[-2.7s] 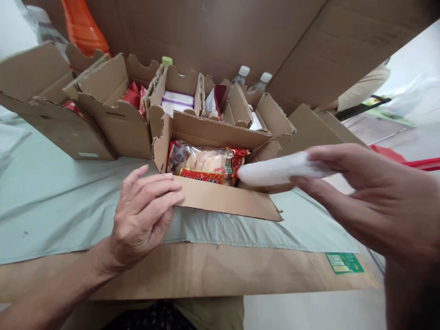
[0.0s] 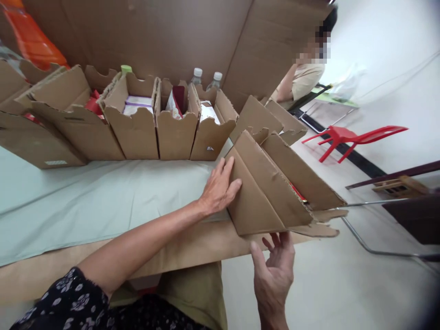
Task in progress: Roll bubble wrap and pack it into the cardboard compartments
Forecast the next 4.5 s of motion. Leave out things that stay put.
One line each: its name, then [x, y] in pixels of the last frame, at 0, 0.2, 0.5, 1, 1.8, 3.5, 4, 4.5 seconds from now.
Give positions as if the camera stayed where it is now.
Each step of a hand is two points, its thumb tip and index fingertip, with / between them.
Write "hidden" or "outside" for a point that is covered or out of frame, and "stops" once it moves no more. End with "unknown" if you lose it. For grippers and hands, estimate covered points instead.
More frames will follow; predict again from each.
cardboard box with snack bag: [276, 188] [270, 178] [264, 158] [252, 134] [226, 130] stops
cardboard box with white carton: [212, 124] [212, 124] [212, 124] [212, 124] [210, 122] [132, 148] [135, 147] [138, 145]
long bubble wrap strip: hidden hidden hidden hidden hidden outside outside [15, 253]
left hand: [240, 180]/[233, 158] [239, 197]/[233, 175] [239, 200]/[238, 181] [240, 211]/[240, 190] [234, 210]/[232, 208] [118, 182]/[111, 164] outside outside/[24, 227]
right hand: [252, 240]/[284, 225] [251, 230]/[278, 213] [240, 214]/[262, 194] [235, 174]/[244, 158] [218, 134]/[216, 132] unknown

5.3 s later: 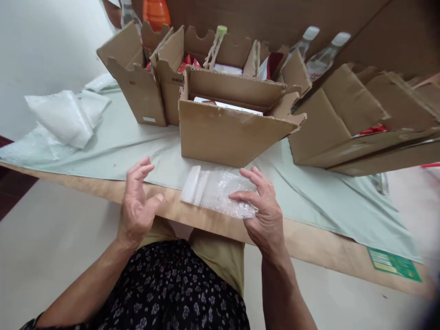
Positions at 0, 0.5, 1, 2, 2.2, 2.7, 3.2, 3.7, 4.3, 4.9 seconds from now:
long bubble wrap strip: [219, 191] [226, 197] [210, 187] [217, 187] [217, 186] [218, 193] [223, 220] [200, 206] [195, 198] [199, 198]
left hand: [159, 193]/[156, 165] [181, 187]/[182, 186] [158, 179]/[149, 159] [173, 175]/[169, 172] [170, 172]/[166, 166] [194, 202]/[199, 186] [216, 259]/[231, 236] [207, 242]/[216, 238] [182, 218]/[179, 196] [191, 214]/[197, 209]
right hand: [245, 203]/[228, 199] [255, 209]/[248, 208] [291, 214]/[274, 206] [260, 196]/[265, 193] [266, 200]/[270, 199] [264, 206]/[280, 191] [262, 273]/[255, 248] [245, 246]/[253, 214] [214, 218]/[218, 201] [220, 215]/[223, 201]

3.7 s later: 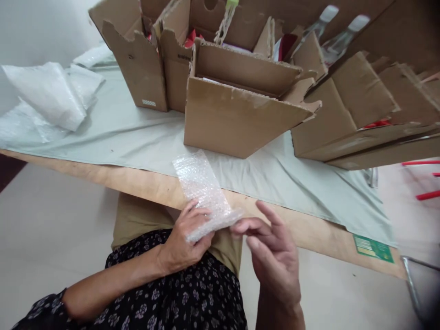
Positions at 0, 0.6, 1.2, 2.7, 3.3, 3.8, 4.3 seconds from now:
long bubble wrap strip: [205, 195] [199, 187] [203, 188] [206, 182] [212, 187] [217, 198] [425, 78]
left hand: [211, 230]/[220, 227] [185, 207]/[184, 185] [194, 204]/[200, 198] [193, 193]/[196, 185] [200, 203]/[200, 189] [223, 206]/[222, 196] [225, 105]/[249, 59]
right hand: [252, 234]/[260, 203] [217, 207]/[222, 191] [223, 205]/[226, 192] [222, 196]/[220, 185] [219, 196]/[216, 187] [227, 213]/[222, 196] [435, 82]/outside

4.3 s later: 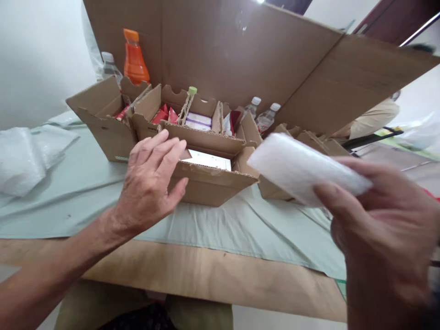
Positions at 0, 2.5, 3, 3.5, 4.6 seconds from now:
cardboard box with white carton: [210, 168] [200, 170] [122, 148] [161, 179] [283, 203]
long bubble wrap strip: [306, 171] [238, 172] [218, 167] [226, 193] hidden
left hand: [181, 177]/[193, 150] [174, 183]/[168, 156] unknown
right hand: [311, 177]/[314, 163] [236, 201]/[242, 175] [222, 202]/[237, 157] [227, 229]/[244, 194] [288, 252]/[302, 238]

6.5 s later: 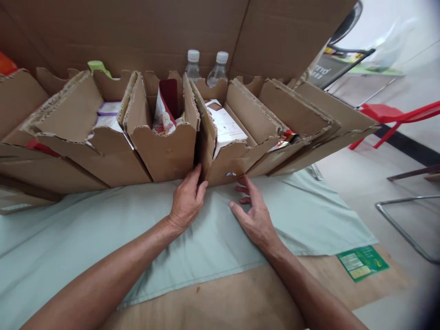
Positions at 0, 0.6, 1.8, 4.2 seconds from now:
cardboard box with snack bag: [289, 128] [289, 128] [277, 132] [180, 208]
cardboard box with red-white pouch: [164, 130] [164, 130] [164, 130] [165, 267]
left hand: [204, 181]/[202, 164] [201, 189]/[202, 173] [189, 259]/[197, 234] [19, 316]/[86, 250]
right hand: [231, 201]/[241, 173] [227, 203]/[225, 183] [274, 182]/[276, 171] [215, 286]/[215, 249]

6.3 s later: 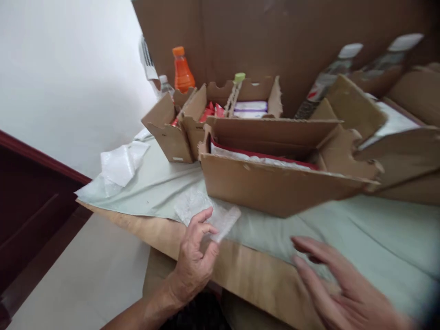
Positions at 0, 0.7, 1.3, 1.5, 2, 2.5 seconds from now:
bubble wrap sheet: [205, 213] [223, 228] [258, 248] [246, 241] stops
left hand: [219, 242]/[221, 236] [211, 237]/[216, 224] [226, 242]/[238, 234] [230, 244]/[240, 229] [210, 243]/[219, 220] [202, 243]/[208, 228]
right hand: [299, 263]/[292, 245] [249, 246]/[235, 242] [316, 282]/[296, 260] [271, 261]/[256, 237] [303, 272]/[291, 256] [309, 294]/[304, 272]

